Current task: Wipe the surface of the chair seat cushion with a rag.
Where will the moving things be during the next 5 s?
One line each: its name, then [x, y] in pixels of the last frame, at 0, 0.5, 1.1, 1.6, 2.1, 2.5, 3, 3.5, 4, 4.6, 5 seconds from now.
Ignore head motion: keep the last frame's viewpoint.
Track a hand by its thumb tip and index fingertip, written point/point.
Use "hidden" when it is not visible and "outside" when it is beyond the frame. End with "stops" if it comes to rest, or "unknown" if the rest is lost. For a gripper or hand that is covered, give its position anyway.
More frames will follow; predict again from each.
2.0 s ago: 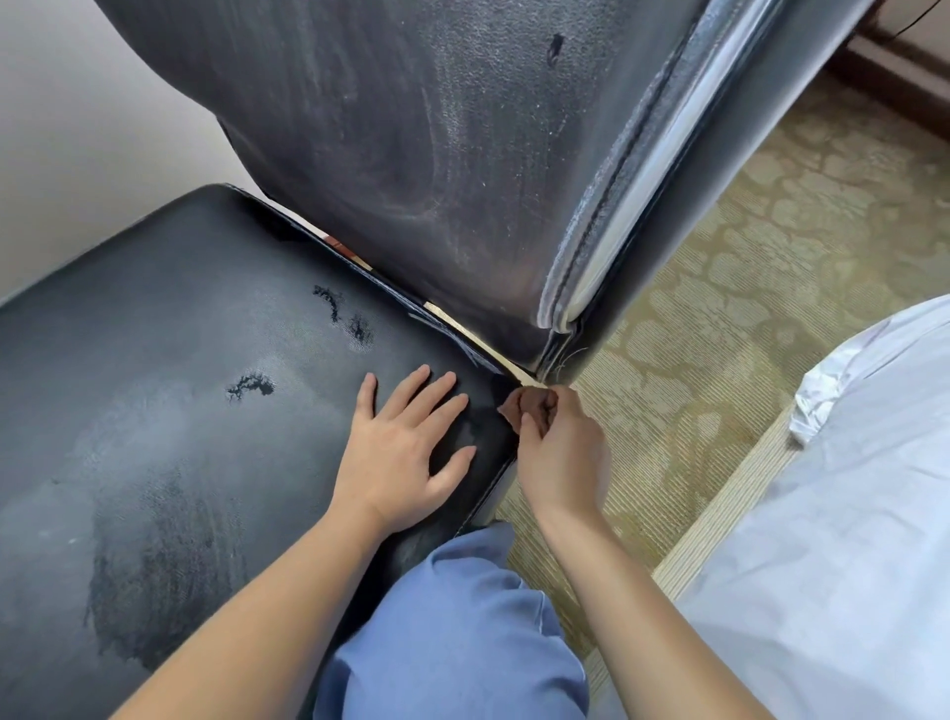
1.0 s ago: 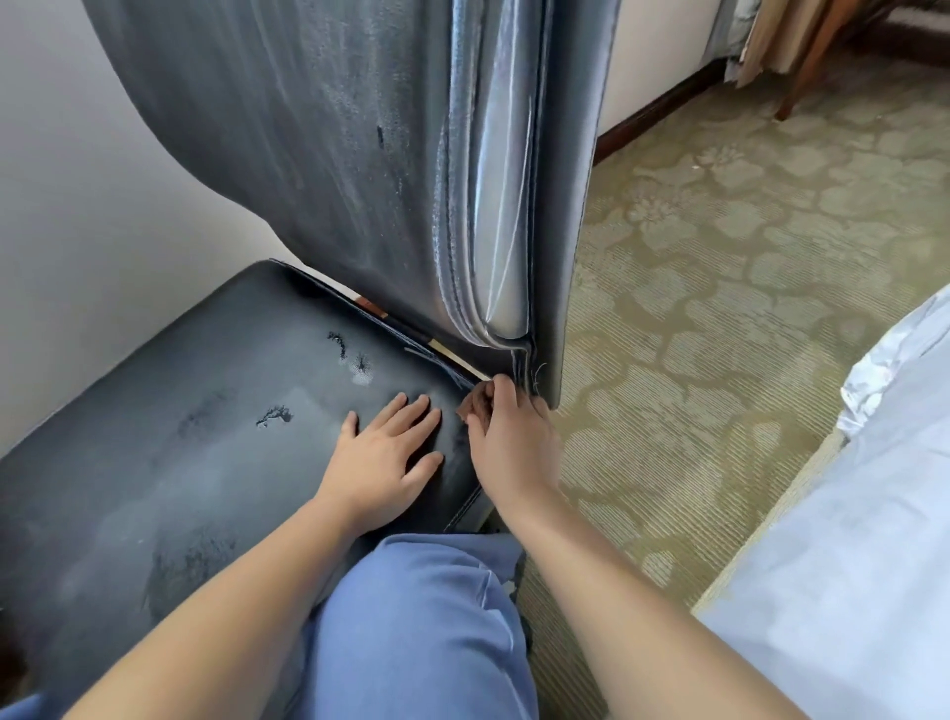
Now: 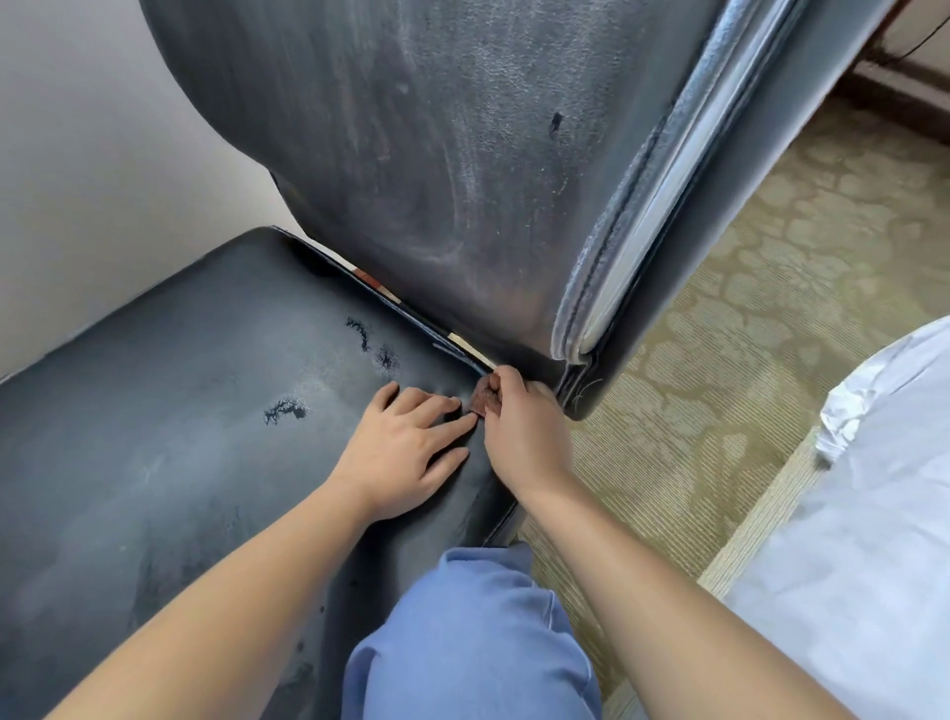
small brown rag: [485, 393] [479, 389] [469, 376] [465, 389] [472, 405] [460, 365] [434, 354] [454, 372] [442, 371] [423, 356] [417, 335]
left hand: [464, 447]/[467, 426] [449, 425]/[455, 408] [435, 420]/[433, 397] [428, 417]/[424, 394] [428, 420]/[425, 395] [428, 416]/[426, 392] [416, 411]/[405, 388] [411, 410]/[407, 394] [399, 403]/[398, 379] [394, 400]/[392, 375] [390, 395]/[383, 373]
right hand: [493, 400]/[498, 370] [485, 393]/[494, 368] [479, 375]/[487, 348] [476, 406]/[480, 368] [486, 424]/[487, 385] [475, 369]/[478, 335] [449, 356]/[445, 326] [465, 375]/[467, 337] [451, 376]/[453, 338] [433, 361]/[431, 330] [426, 338]/[427, 317]

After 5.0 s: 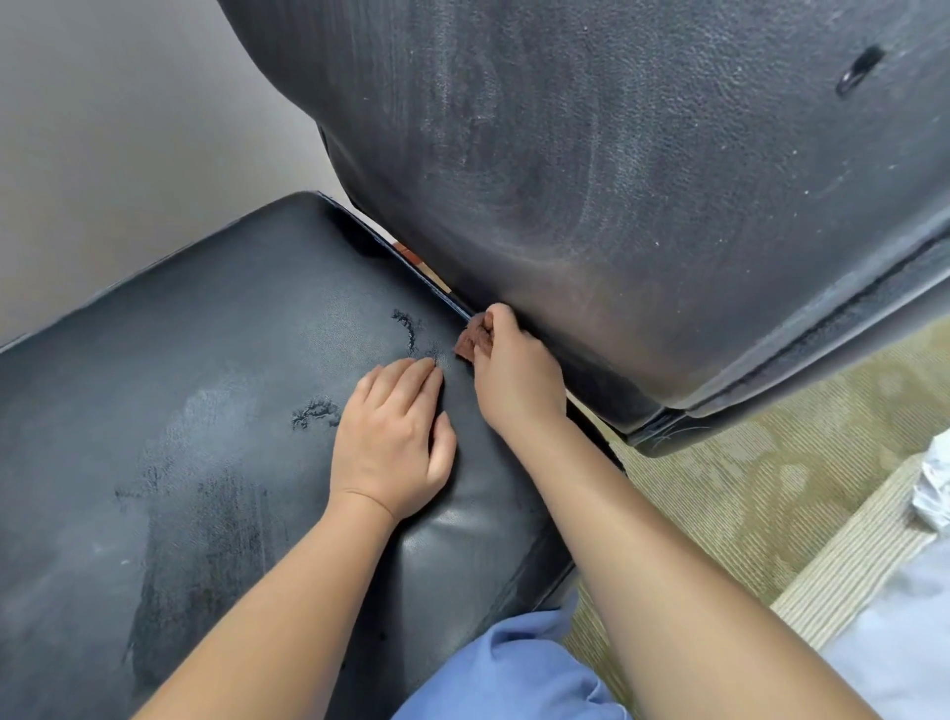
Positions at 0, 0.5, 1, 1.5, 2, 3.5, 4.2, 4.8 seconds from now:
small brown rag: [473, 337] [464, 351] [481, 362] [455, 325] [471, 343] [449, 317] [454, 321] [513, 377]
right hand: [484, 342]/[486, 317] [479, 355]/[472, 323] [489, 366]/[488, 334] [468, 329]/[465, 299] [480, 346]/[478, 318] [458, 321]/[455, 296] [463, 323]/[459, 302] [519, 379]/[519, 343]

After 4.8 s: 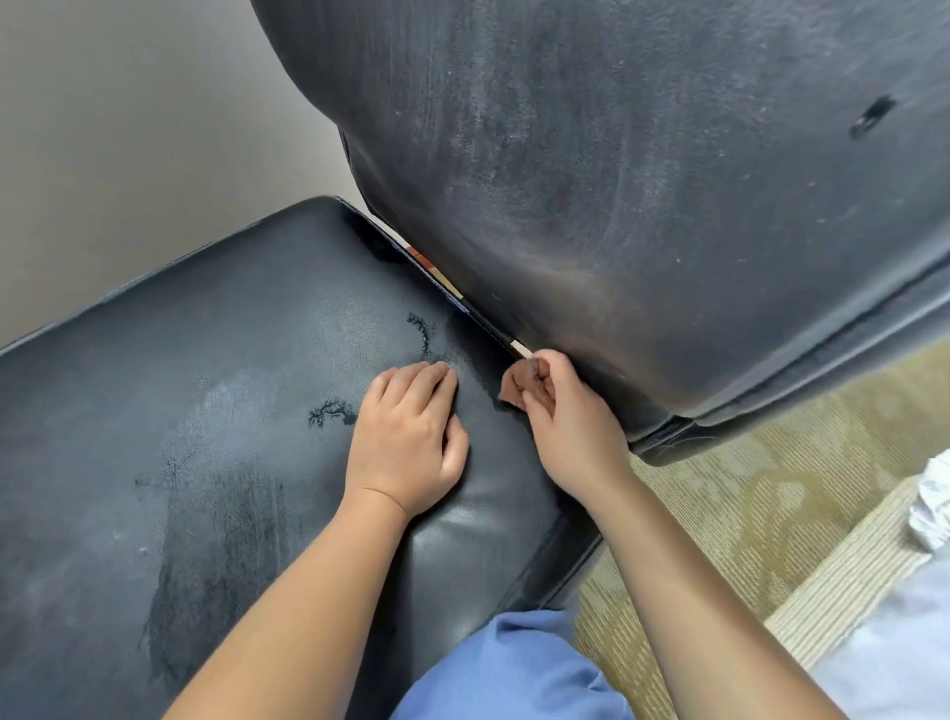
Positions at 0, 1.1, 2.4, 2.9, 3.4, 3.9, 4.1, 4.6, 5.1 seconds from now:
small brown rag: [524, 383] [574, 423] [467, 635] outside outside outside outside outside outside
left hand: [450, 414]/[445, 383] [520, 528]/[498, 428] outside/[373, 590] outside/[286, 666] outside/[213, 712] outside outside outside outside
right hand: [530, 385]/[531, 350] [582, 440]/[573, 405] [470, 668]/[492, 591] outside/[395, 665] outside/[323, 710] outside/[347, 718] outside outside outside

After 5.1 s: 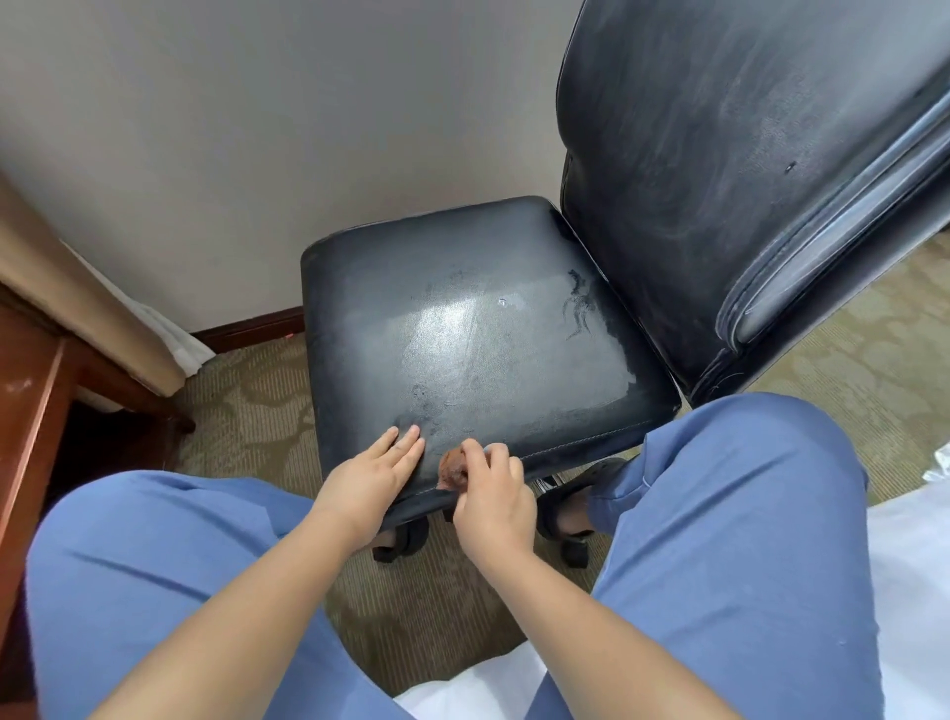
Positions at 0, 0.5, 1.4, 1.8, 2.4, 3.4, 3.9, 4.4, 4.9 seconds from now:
small brown rag: [456, 469] [458, 479] [417, 517] [447, 510] [405, 526] [463, 505] [490, 460] [521, 430] [536, 401]
left hand: [382, 489]/[428, 424] [384, 483]/[434, 431] [375, 473]/[443, 431] [339, 490]/[403, 427] [359, 507]/[396, 423] [388, 499]/[417, 432] [442, 524]/[440, 428] [459, 504]/[435, 419] [437, 461]/[430, 440]
right hand: [465, 483]/[465, 437] [463, 493]/[474, 449] [448, 530]/[429, 519] [476, 514]/[459, 508] [429, 524]/[417, 520] [494, 521]/[463, 499] [509, 461]/[498, 438] [529, 439]/[529, 417] [540, 413]/[541, 388]

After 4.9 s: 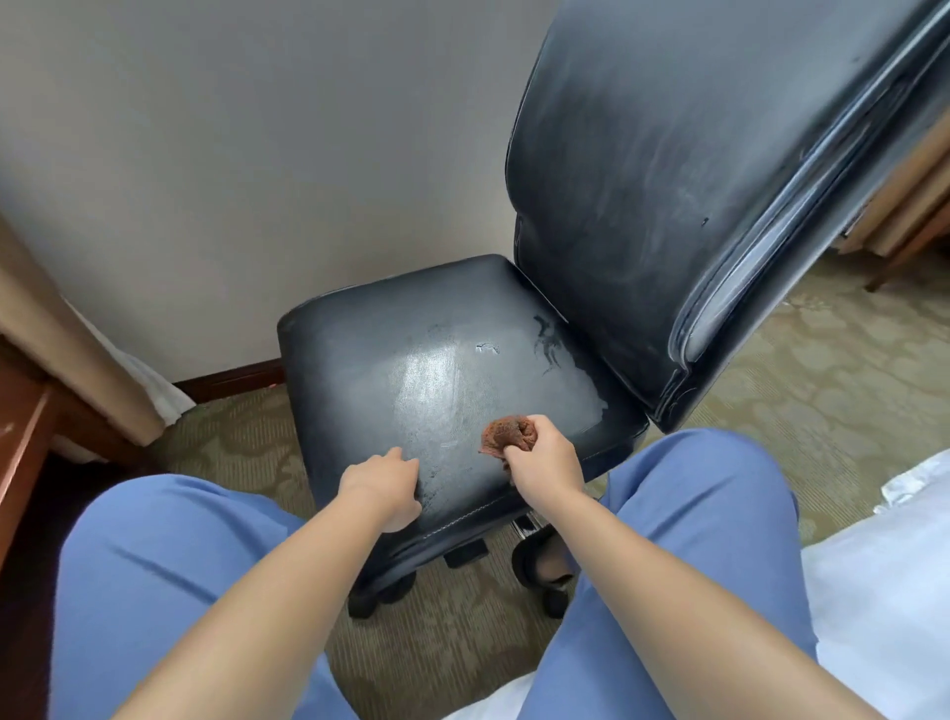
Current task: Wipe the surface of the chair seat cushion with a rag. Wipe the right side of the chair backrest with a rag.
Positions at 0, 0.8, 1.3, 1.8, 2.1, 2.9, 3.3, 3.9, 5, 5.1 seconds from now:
small brown rag: [508, 436] [604, 341] [723, 281] [756, 269] [809, 223] outside outside [939, 37] [904, 87] [923, 63]
left hand: [415, 495]/[409, 476] [503, 369]/[499, 350] [598, 312]/[589, 291] [645, 303]/[633, 286] [691, 235]/[700, 207] [834, 85]/[869, 36] [881, 58]/outside [884, 47]/outside [837, 79]/outside [839, 77]/outside
right hand: [511, 447]/[512, 425] [605, 359]/[603, 332] [716, 283]/[728, 272] [760, 267]/[767, 259] [813, 221]/[833, 208] outside outside [918, 44]/outside [870, 119]/[929, 47] [902, 90]/outside

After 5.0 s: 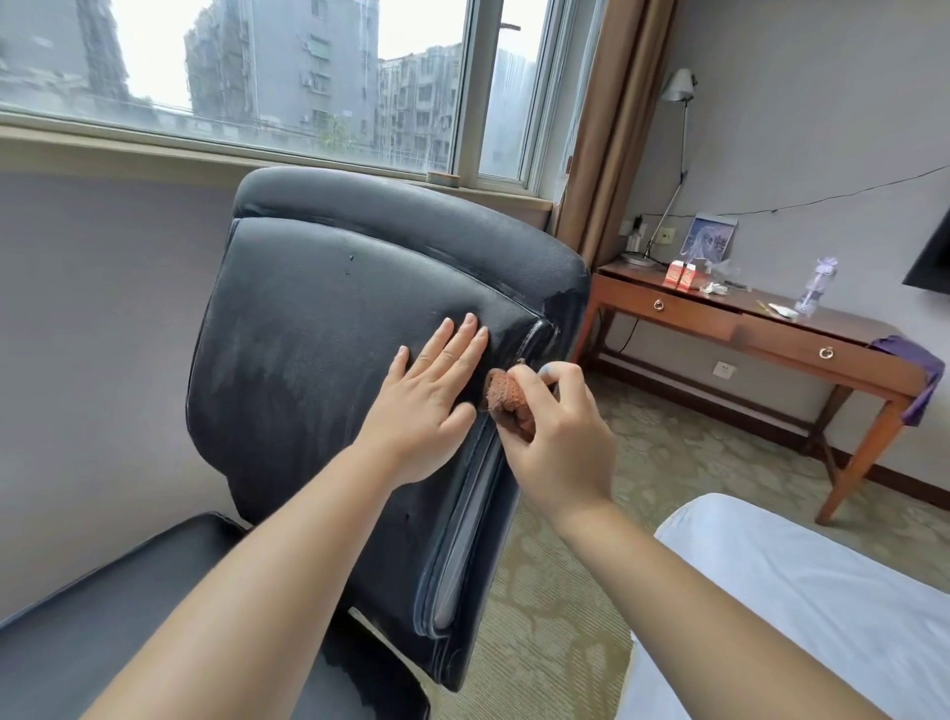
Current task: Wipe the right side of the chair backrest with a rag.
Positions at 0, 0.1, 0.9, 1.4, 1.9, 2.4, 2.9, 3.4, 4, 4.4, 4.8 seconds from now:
small brown rag: [509, 401] [514, 387] [532, 379] [527, 395] [523, 413] [521, 422] [518, 437] [514, 451] [517, 438] [514, 454] [514, 453]
left hand: [462, 399]/[484, 322] [463, 399]/[483, 322] [486, 392]/[478, 329] [482, 399]/[476, 336] [480, 403]/[474, 337] [473, 406]/[468, 345] [466, 415]/[460, 359] stops
right hand: [498, 422]/[513, 375] [509, 404]/[523, 358] [524, 395]/[537, 358] [524, 412]/[534, 373] [521, 430]/[528, 390] [518, 435]/[524, 402] [517, 450]/[522, 413] [513, 469]/[519, 429] [513, 452]/[521, 417] [509, 471]/[517, 432] [511, 470]/[519, 429]

